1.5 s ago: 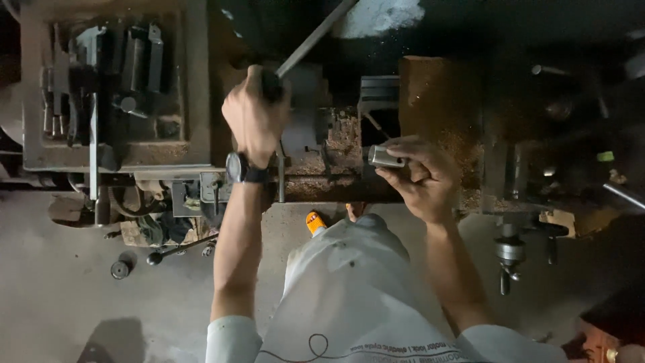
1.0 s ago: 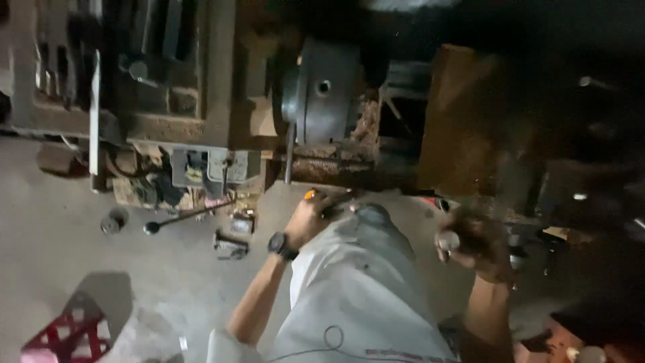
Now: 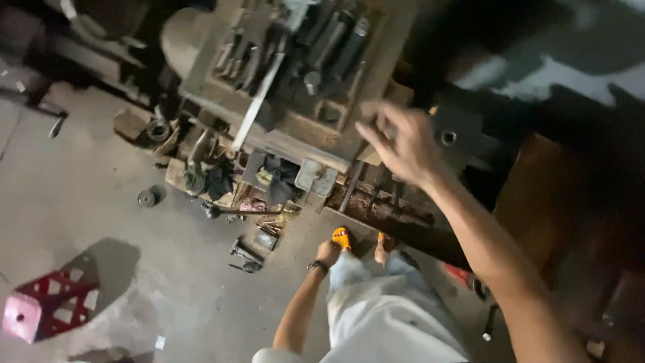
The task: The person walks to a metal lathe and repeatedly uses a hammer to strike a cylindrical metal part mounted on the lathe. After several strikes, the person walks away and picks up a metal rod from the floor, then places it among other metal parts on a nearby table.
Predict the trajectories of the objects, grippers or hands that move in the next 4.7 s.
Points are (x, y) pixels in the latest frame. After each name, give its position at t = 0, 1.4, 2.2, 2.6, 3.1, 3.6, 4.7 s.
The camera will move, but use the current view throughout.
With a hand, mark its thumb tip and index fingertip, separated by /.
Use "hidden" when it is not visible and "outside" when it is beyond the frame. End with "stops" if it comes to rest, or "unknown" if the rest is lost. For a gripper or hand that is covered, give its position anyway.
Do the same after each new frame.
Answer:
shiny steel pin: (312, 81) outside outside outside outside hidden hidden
left hand: (341, 245)/(337, 252) outside outside outside outside outside outside
right hand: (361, 128)/(362, 115) outside outside outside outside outside outside

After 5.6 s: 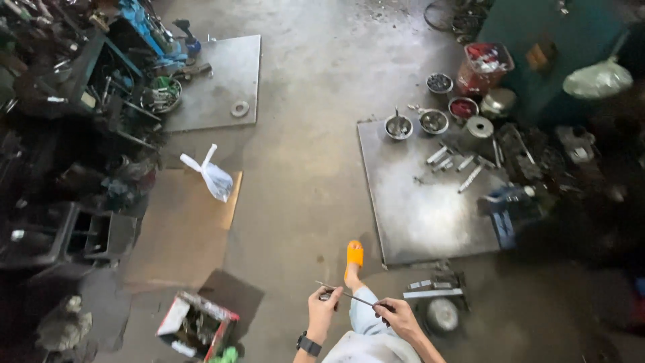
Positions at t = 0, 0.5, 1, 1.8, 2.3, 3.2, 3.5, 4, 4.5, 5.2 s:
shiny steel pin: (326, 295) (283, 138) (312, 1) outside outside outside outside outside outside (375, 27)
thin metal rod: (355, 297) (301, 108) outside outside outside outside outside hidden hidden (295, 33)
left hand: (341, 288)/(339, 296) (292, 116)/(294, 117) outside outside outside outside outside outside outside (376, 10)/(378, 14)
right hand: (377, 307)/(374, 311) (323, 113)/(323, 114) (332, 7)/(331, 8) outside outside outside outside outside outside (295, 37)/(294, 40)

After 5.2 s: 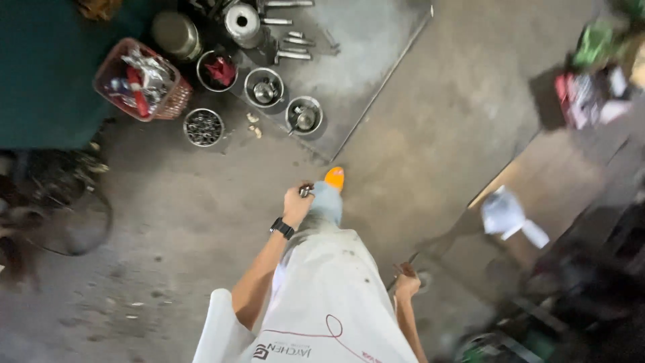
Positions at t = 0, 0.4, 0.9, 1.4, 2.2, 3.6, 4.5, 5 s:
shiny steel pin: (305, 191) (354, 100) (350, 62) (309, 46) (293, 80) (267, 84) stops
shiny steel pin: hidden hidden (355, 80) (318, 55) (300, 82) (321, 123) (314, 119) (314, 119)
large steel hammer: (289, 4) (289, 4) (289, 4) (289, 4) (289, 4) (277, 7) (276, 6) (279, 3)
left hand: (311, 195)/(312, 188) (361, 93)/(360, 83) (354, 40)/(333, 59) (305, 39)/(284, 56) (294, 72)/(282, 88) (314, 110)/(311, 112) (255, 65)/(250, 64) (265, 51)/(259, 54)
right hand: (401, 271)/(404, 268) (477, 131)/(483, 123) outside (302, 32)/(295, 36) (292, 79)/(287, 82) (284, 8)/(283, 0) (291, 1)/outside (284, 18)/(282, 17)

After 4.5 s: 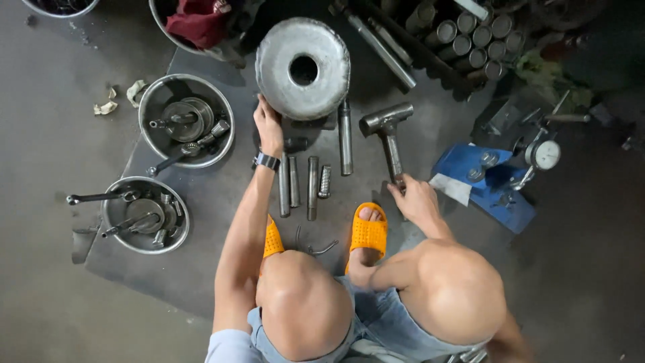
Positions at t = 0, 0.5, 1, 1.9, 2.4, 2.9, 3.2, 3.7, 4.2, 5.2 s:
large steel hammer: (390, 144) (398, 158) stops
crankshaft half with shaft: (144, 216) (144, 216) (144, 216) (265, 163) (399, 90) (304, 106) (310, 114) stops
left hand: (262, 100)/(269, 87) (276, 131)/(271, 115) (120, 250)/(104, 227) (242, 207)/(223, 193) (267, 112)/(251, 91) (256, 126)/(254, 109) (302, 93)/(305, 70) (333, 136)/(312, 78) (319, 197)/(317, 174) (312, 179)/(305, 172)
right hand: (392, 185)/(398, 181) (354, 172)/(359, 166) (310, 198)/(314, 190) (302, 175)/(260, 141) (390, 124)/(432, 40) (314, 136)/(300, 69) (305, 159)/(311, 82) (465, 105)/(474, 107) (357, 180)/(358, 191) (329, 191)/(331, 186)

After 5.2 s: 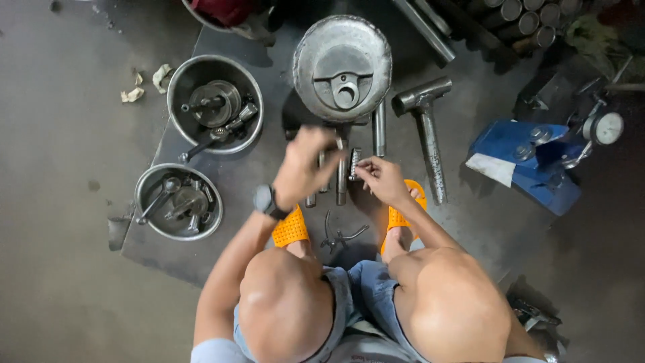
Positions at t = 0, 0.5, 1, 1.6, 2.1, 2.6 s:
left hand: (346, 155)/(339, 147) (370, 168)/(365, 151) (256, 225)/(259, 221) (190, 248)/(189, 250) (192, 221)/(181, 229) (184, 237)/(173, 234)
right hand: (357, 169)/(359, 164) (480, 97)/(484, 102) (537, 65)/(544, 60) (483, 110)/(484, 116) (368, 159)/(367, 158) (324, 217)/(321, 215)

